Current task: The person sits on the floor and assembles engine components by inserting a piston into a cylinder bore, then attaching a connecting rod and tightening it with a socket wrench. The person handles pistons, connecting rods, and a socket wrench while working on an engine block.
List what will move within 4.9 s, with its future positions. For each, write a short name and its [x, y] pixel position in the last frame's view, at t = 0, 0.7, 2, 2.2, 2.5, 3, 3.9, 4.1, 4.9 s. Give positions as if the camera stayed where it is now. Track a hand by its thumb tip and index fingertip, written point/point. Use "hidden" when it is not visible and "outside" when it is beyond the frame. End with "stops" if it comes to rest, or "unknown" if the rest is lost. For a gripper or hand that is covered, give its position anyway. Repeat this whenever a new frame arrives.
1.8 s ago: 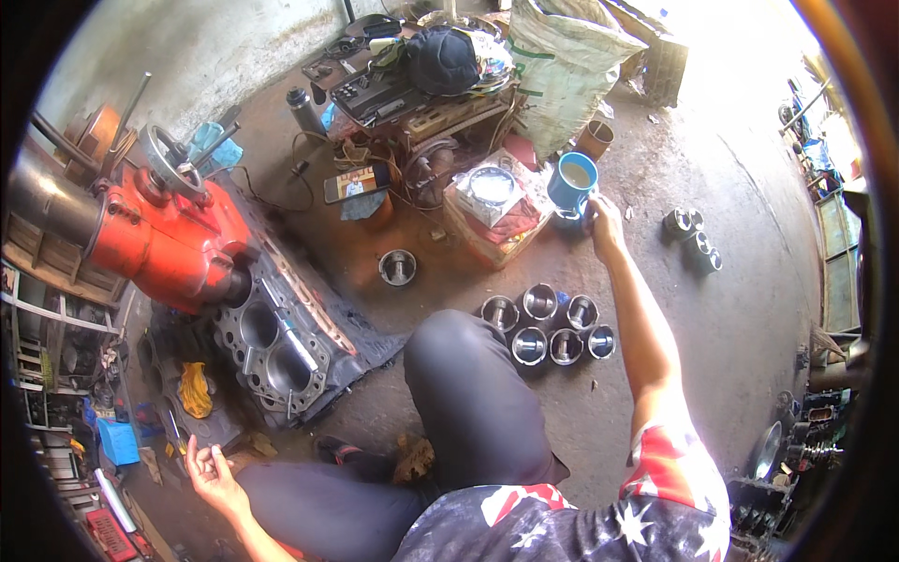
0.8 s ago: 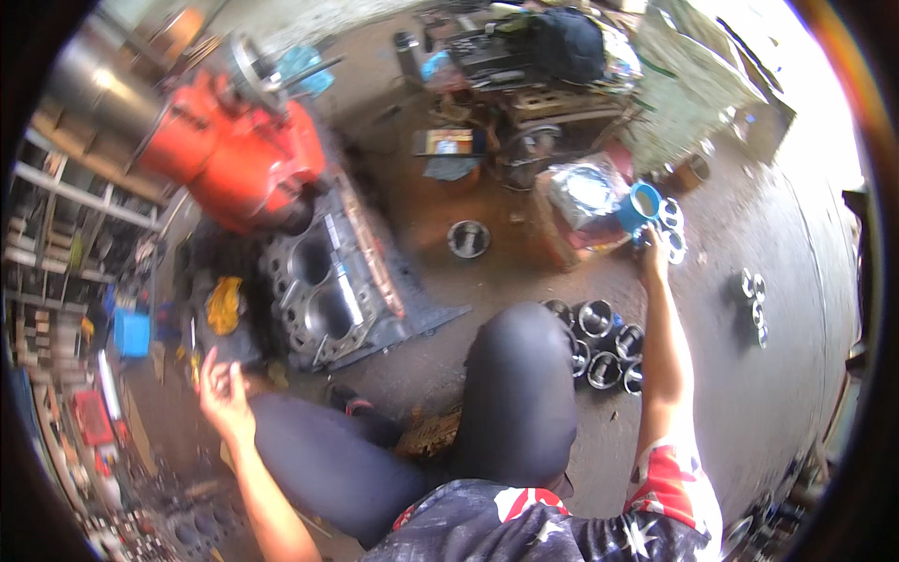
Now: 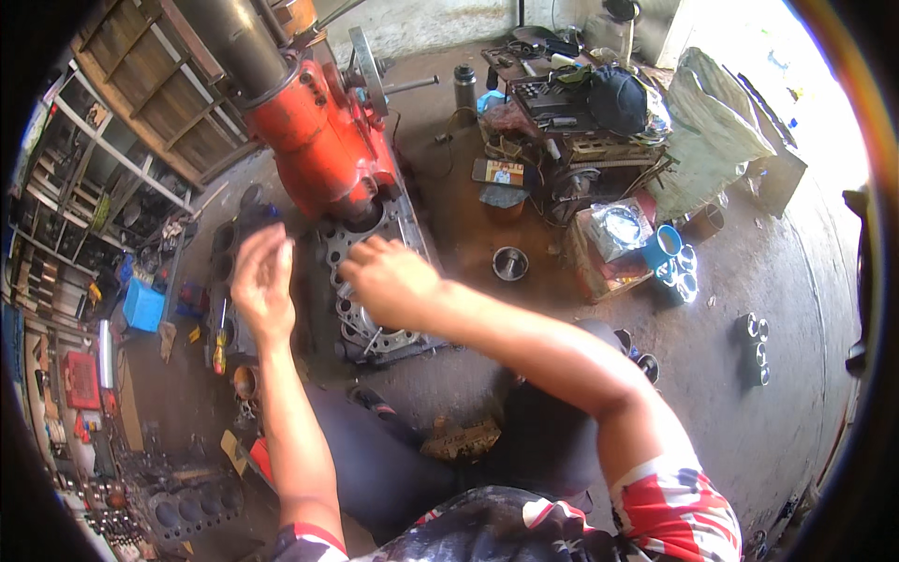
small cylindrical steel cutter holder: hidden hidden [352, 242] [346, 243] [346, 239] [347, 242] [232, 275] [231, 271] [252, 274]
thin metal hex key: [368, 341] [368, 341] [368, 341] [368, 341] [368, 341] [368, 341] [352, 329] [353, 327] [352, 277]
left hand: [285, 248]/[281, 232] [253, 266]/[246, 253] [339, 251]/[340, 236] [332, 252]/[336, 241] [328, 255]/[335, 245] [339, 261]/[335, 241] [201, 267]/[225, 257] [202, 264]/[225, 255] [225, 254]/[260, 245]
right hand: [367, 292]/[357, 276] [356, 291]/[353, 285] [352, 282]/[352, 249] [348, 285]/[348, 244] [345, 283]/[349, 233] [344, 279]/[347, 230] [383, 352]/[372, 344] [386, 350]/[381, 345] [352, 284]/[355, 273]

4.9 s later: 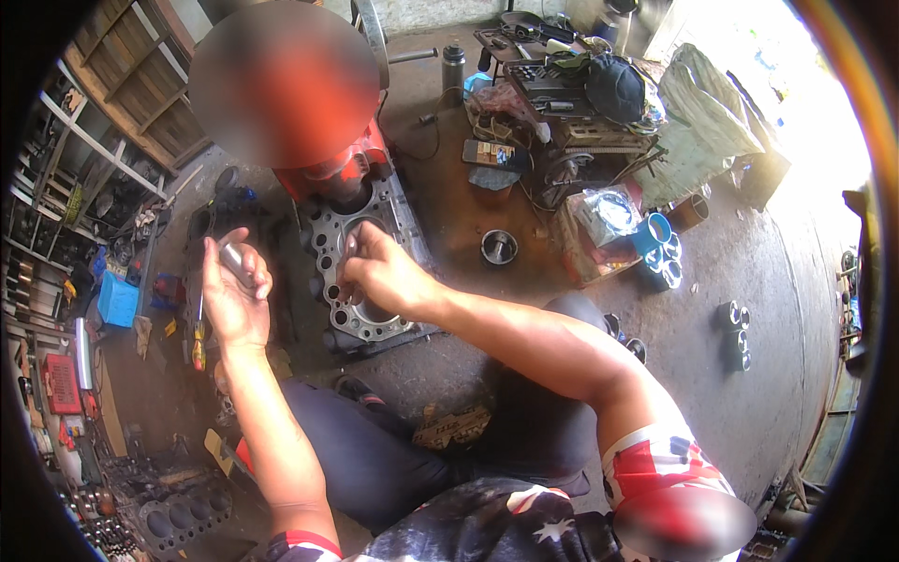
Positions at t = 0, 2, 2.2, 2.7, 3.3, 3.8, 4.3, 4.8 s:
small cylindrical steel cutter holder: [236, 261] [294, 299] [294, 306] [290, 296] [322, 389] [319, 383] [329, 380] [340, 387]
thin metal hex key: [346, 261] [324, 299] [325, 307] [324, 293] [337, 348] [349, 376] [349, 381] [349, 386]
left hand: [206, 240]/[244, 228] [272, 270]/[320, 284] [268, 278]/[314, 297] [265, 271]/[315, 279] [284, 362]/[335, 359] [301, 356]/[335, 350] [312, 352]/[344, 347] [320, 364]/[352, 368]
right hand: [347, 270]/[349, 257] [335, 311]/[330, 306] [336, 312]/[332, 328] [335, 296]/[330, 313] [358, 359]/[358, 348] [375, 387]/[366, 375] [379, 386]/[356, 372] [383, 405]/[365, 386]

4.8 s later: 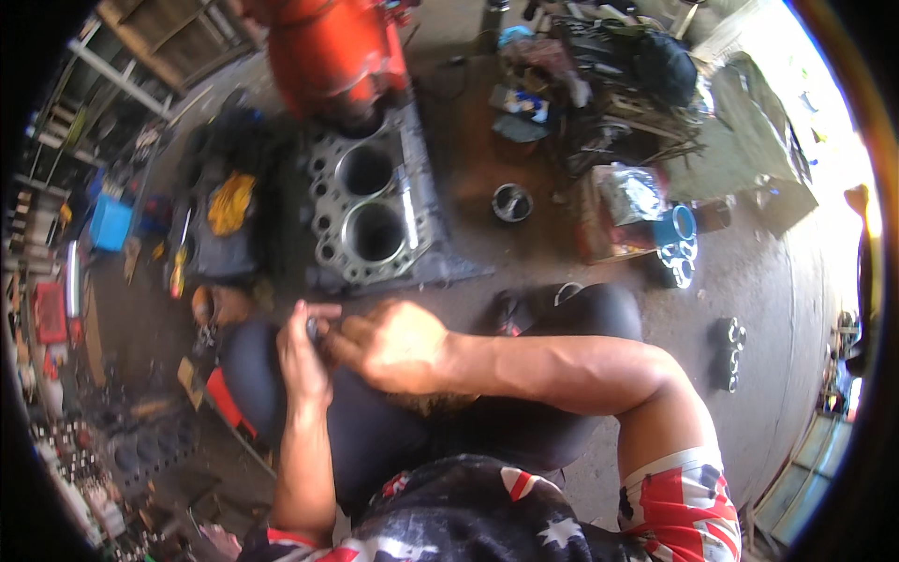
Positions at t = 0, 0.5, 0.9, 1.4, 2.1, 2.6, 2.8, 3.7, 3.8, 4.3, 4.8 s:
thin metal hex key: [323, 332] [323, 339] [327, 334] [327, 339] [329, 334] [337, 321] [340, 317] [318, 342] [320, 344] [323, 343] [339, 310]
left hand: [296, 302]/[331, 311] [294, 313]/[318, 341] [296, 313]/[319, 338] [297, 316]/[319, 342] [299, 307]/[323, 334] [284, 290]/[323, 288] [287, 292]/[327, 285] [277, 324]/[309, 339] [286, 328]/[312, 346] [291, 326]/[316, 344] [269, 307]/[302, 329]
right hand: [359, 358]/[342, 334] [347, 356]/[336, 341] [337, 340]/[340, 348] [337, 345]/[344, 350] [344, 340]/[348, 340] [341, 320]/[340, 310] [345, 324]/[339, 314] [328, 343]/[331, 347] [333, 348]/[339, 354] [337, 340]/[342, 353] [339, 313]/[348, 334]

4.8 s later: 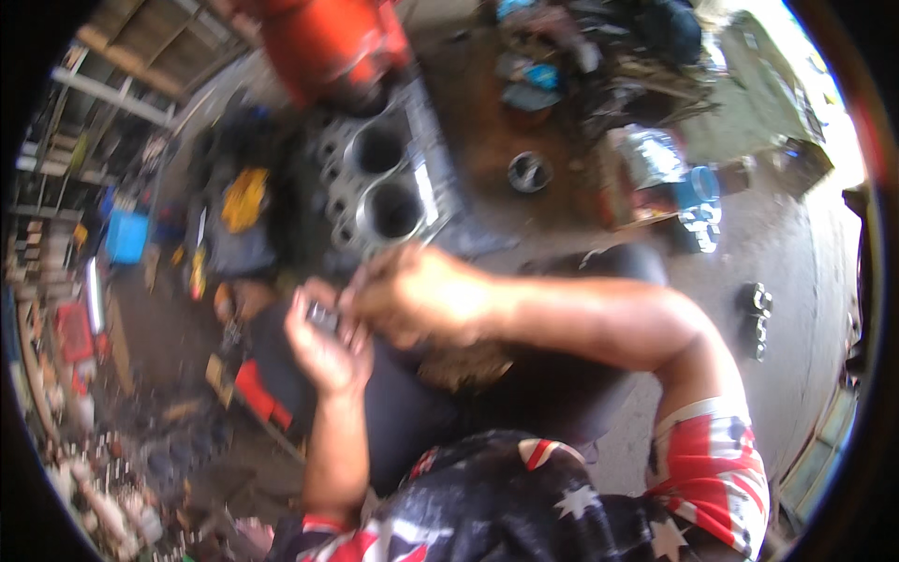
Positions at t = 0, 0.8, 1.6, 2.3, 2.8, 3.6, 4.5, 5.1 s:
small cylindrical steel cutter holder: [324, 316] [289, 328] [325, 308] [346, 299] [353, 302] [330, 142] [333, 133] [371, 150]
thin metal hex key: [357, 292] [384, 228] [478, 50] [487, 67] [462, 77] [483, 112] hidden hidden
long steel micrometer setting gauge: [423, 187] [423, 187] [423, 187] [423, 187] [423, 187] [423, 187] [417, 177] [400, 161]
left hand: [287, 296]/[322, 316] [270, 299]/[290, 326] [302, 278]/[329, 306] [324, 268]/[353, 298] [330, 273]/[358, 302] [339, 160]/[330, 128] [338, 144]/[335, 131] [366, 149]/[376, 136]
right hand: [356, 296]/[367, 316] [351, 247]/[352, 241] [483, 62]/[489, 54] [491, 76]/[499, 72] [471, 91]/[475, 87] [445, 142]/[466, 147] [401, 172]/[430, 172] [393, 168]/[411, 170]

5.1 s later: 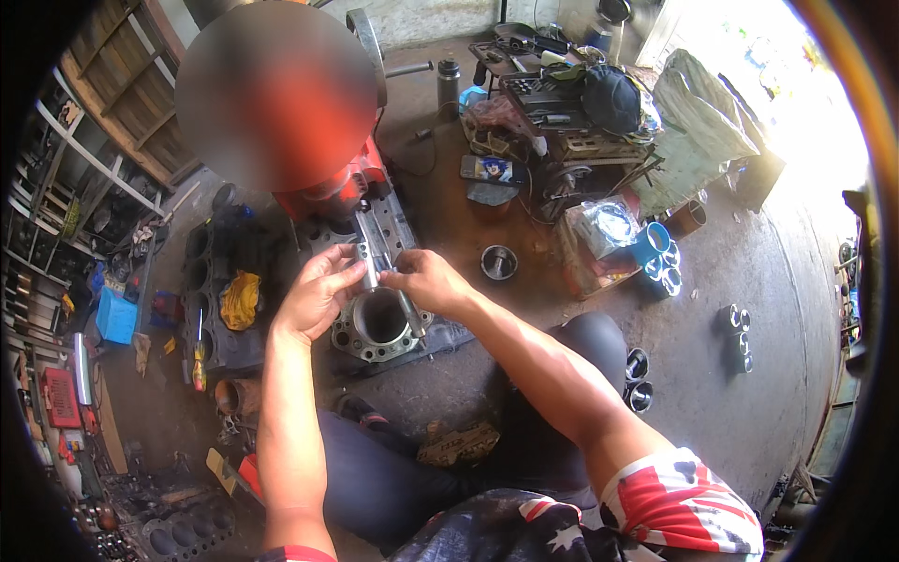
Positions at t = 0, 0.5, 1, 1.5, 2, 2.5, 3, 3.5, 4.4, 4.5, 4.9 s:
small cylindrical steel cutter holder: [364, 264] [341, 312] [352, 335] [342, 258] [354, 261] [356, 262] [355, 264] [356, 264] [356, 259] stops
long steel micrometer setting gauge: [388, 271] [364, 285] [376, 311] [387, 275] [390, 277] [390, 280] [389, 282] [388, 284] stops
left hand: [361, 264]/[367, 251] [334, 326]/[342, 287] [342, 352]/[355, 310] [339, 262]/[336, 239] [354, 265]/[349, 245] [354, 267]/[350, 247] [356, 269]/[351, 248] [356, 269]/[351, 248] [355, 267]/[351, 246] [354, 265]/[350, 245] [364, 261]/[355, 246]
right hand: [382, 278]/[396, 276] [374, 335]/[383, 323] [367, 373]/[371, 359] [362, 319]/[372, 318] [363, 311]/[371, 311] [363, 317]/[370, 314] [361, 318]/[371, 315] [360, 319]/[370, 317] [356, 311]/[369, 322] stops

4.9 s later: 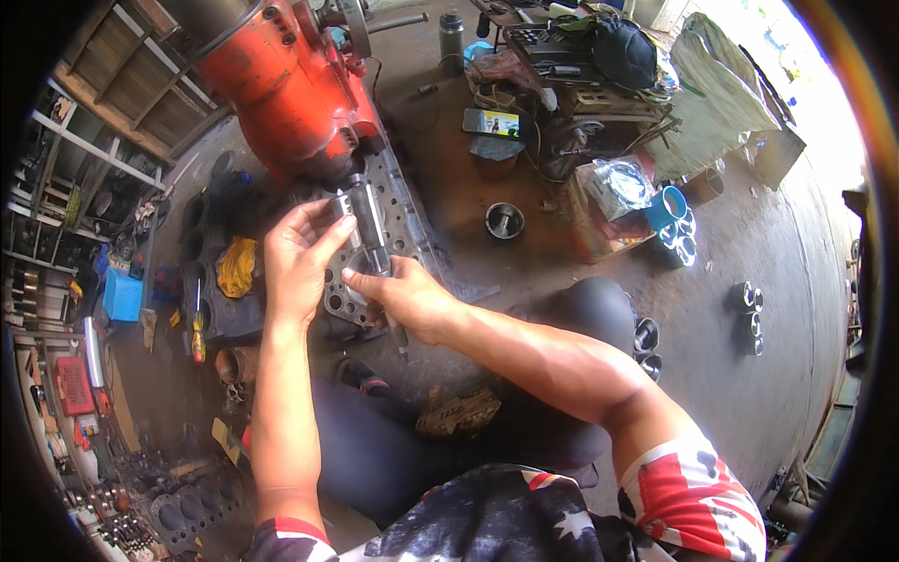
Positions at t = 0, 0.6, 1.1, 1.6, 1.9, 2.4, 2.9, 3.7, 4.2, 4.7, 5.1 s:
small cylindrical steel cutter holder: [344, 215] [352, 216] [357, 216] [357, 217] [354, 216] [358, 218] [350, 227] [250, 215] [304, 212] [325, 228] [319, 231]
thin metal hex key: hidden hidden hidden hidden hidden hidden hidden [365, 226] [346, 248] [348, 266] [344, 267]
long steel micrometer setting gauge: [377, 250] [379, 254] [379, 252] [380, 253] [377, 255] [380, 261] [366, 269] [287, 265] [323, 258] [318, 251] [311, 248]
left hand: [348, 220]/[340, 204] [353, 220]/[352, 203] [365, 227]/[354, 210] [365, 228]/[352, 211] [363, 224]/[350, 210] [370, 224]/[356, 212] [344, 222]/[336, 203] [217, 216]/[267, 166] [274, 206]/[312, 168] [315, 232]/[324, 185] [311, 235]/[317, 187]
right hand: [344, 275]/[359, 288] [347, 274]/[359, 286] [347, 275]/[363, 283] [349, 279]/[366, 287] [349, 280]/[362, 289] [354, 286]/[362, 296] [333, 297]/[347, 309] [364, 235]/[353, 235] [359, 248]/[355, 264] [363, 269]/[372, 287] [358, 273]/[365, 287]

